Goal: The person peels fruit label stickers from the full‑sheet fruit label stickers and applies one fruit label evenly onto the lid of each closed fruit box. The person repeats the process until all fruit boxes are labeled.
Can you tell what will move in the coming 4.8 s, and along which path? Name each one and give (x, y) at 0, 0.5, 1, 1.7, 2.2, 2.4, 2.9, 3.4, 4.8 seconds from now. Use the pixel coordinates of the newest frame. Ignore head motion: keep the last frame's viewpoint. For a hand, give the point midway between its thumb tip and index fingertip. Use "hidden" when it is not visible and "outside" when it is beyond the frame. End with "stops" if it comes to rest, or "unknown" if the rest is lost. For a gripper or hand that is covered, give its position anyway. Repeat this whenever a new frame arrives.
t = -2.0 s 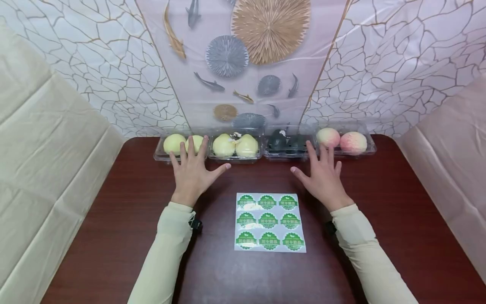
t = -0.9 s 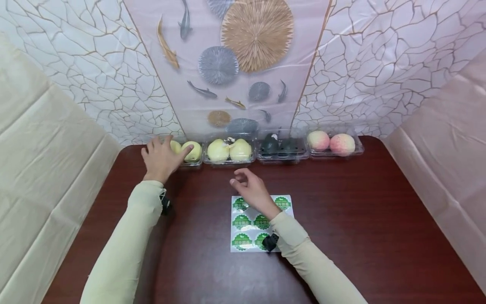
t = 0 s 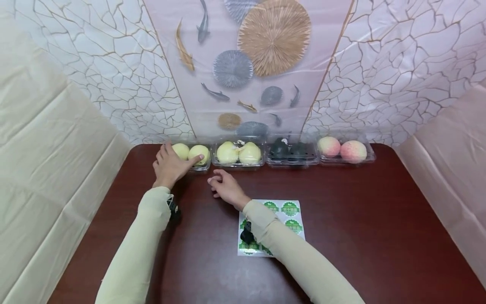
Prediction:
clear box of two round yellow fruits: (188, 155) (186, 164) (185, 174) (188, 191) (197, 196) (202, 198) (214, 200) (229, 199) (247, 197)
white sheet of green fruit labels: (271, 227) (271, 227) (271, 227) (271, 227) (271, 227) (271, 227) (271, 227) (271, 227) (300, 230)
round green fruit label sticker: (249, 207) (249, 207) (249, 207) (249, 207) hidden hidden hidden hidden (281, 208)
left hand: (190, 147) (187, 156) (173, 162) (172, 180) (180, 185) (185, 187) (196, 190) (209, 189) (228, 194)
right hand: (216, 175) (211, 173) (209, 180) (218, 196) (227, 202) (233, 205) (245, 204) (261, 203) (298, 227)

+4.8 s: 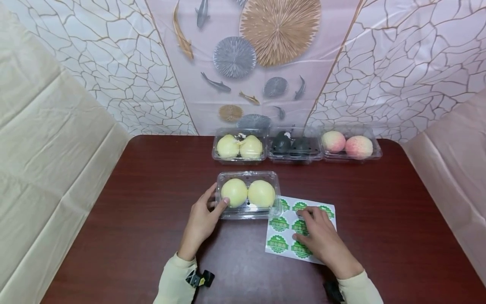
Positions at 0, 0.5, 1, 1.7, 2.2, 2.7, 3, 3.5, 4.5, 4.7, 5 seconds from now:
clear box of two round yellow fruits: (248, 194) (255, 198) (261, 200) (268, 203) stops
white sheet of green fruit labels: (301, 229) (326, 231) (332, 236) (335, 234) (336, 237) (346, 238) (332, 240) (310, 250) (300, 255) (299, 256) (299, 260)
round green fruit label sticker: (282, 205) (301, 208) (306, 213) (307, 211) (309, 214) (321, 218) (304, 228) (283, 228) (284, 216) (286, 218) (289, 224)
left hand: (227, 190) (232, 191) (238, 194) (242, 195) (237, 193) (259, 196) (299, 222) (293, 229) (284, 220) (293, 233) (295, 237)
right hand: (299, 225) (320, 228) (327, 231) (322, 213) (323, 215) (334, 224) (318, 230) (299, 232) (295, 235) (295, 239) (294, 244)

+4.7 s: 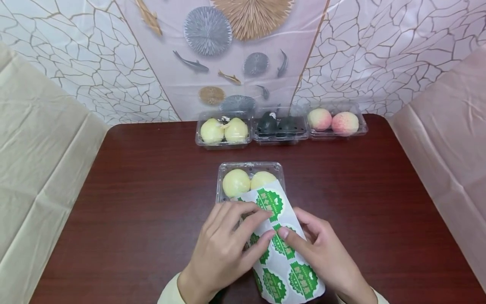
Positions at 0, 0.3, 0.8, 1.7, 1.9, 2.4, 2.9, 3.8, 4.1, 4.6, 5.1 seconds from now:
white sheet of green fruit labels: (279, 242) (280, 248) (276, 253) (265, 248) (268, 249) (298, 246) (330, 221) (326, 217) stops
round green fruit label sticker: (270, 203) (272, 210) (274, 217) (269, 220) (266, 217) (251, 206) (237, 204) (258, 210) (264, 221) (258, 218) (259, 222)
left hand: (275, 219) (276, 223) (274, 227) (267, 231) (261, 224) (243, 203) (231, 202) (261, 225) (257, 215) stops
right hand: (279, 224) (278, 229) (275, 238) (274, 242) (279, 240) (310, 228) (326, 194) (264, 225) (267, 232) (271, 220) (271, 218)

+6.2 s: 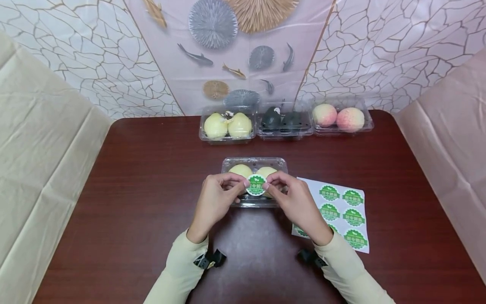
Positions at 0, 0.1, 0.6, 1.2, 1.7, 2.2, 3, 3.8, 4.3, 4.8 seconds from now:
round green fruit label sticker: (256, 185) (255, 184) (255, 180) (257, 181) (258, 180) (257, 180) (257, 181) (261, 184) (149, 160) (149, 160)
left hand: (253, 183) (253, 182) (252, 176) (253, 180) (253, 180) (251, 181) (258, 183) (262, 191) (251, 203) (259, 194)
right hand: (269, 184) (269, 184) (270, 177) (271, 182) (271, 182) (270, 183) (263, 184) (270, 195) (284, 196) (289, 188)

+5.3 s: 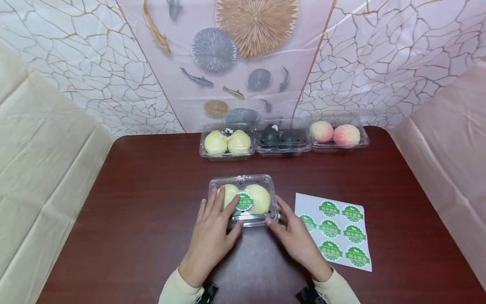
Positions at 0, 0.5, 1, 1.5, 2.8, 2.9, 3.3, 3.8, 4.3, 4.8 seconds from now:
clear box of two round yellow fruits: (243, 200) (225, 198) (203, 192) (171, 185) (158, 175) (158, 175) (158, 175) (157, 174) (158, 163) (158, 155)
clear box of two yellow pears: (227, 142) (227, 142) (227, 142) (227, 142) (227, 142) (227, 142) (227, 142) (226, 143) (227, 147) (229, 165)
left hand: (245, 208) (233, 205) (211, 200) (181, 190) (199, 162) (200, 158) (211, 149) (192, 150) (192, 144) (191, 143)
right hand: (275, 206) (263, 202) (280, 191) (287, 184) (315, 167) (313, 165) (266, 163) (256, 154) (252, 161) (259, 179)

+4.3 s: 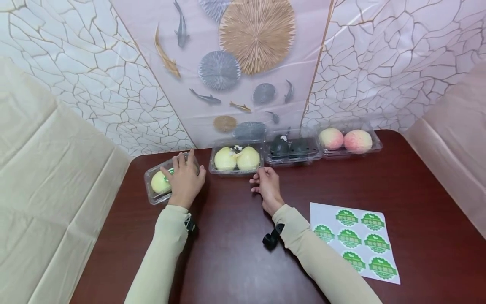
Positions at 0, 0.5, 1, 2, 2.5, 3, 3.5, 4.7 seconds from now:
clear box of two yellow pears: (236, 159) (239, 176) (248, 195) (266, 213) stops
white sheet of green fruit labels: (350, 239) (350, 239) (350, 239) (350, 239) (350, 239) (350, 239) (349, 240) (335, 226)
left hand: (203, 158) (202, 156) (206, 158) (262, 219) (267, 224) (269, 224) (271, 224) (287, 228)
right hand: (261, 172) (270, 189) (284, 210) (320, 181) (309, 200) (302, 211) (346, 218) (340, 223)

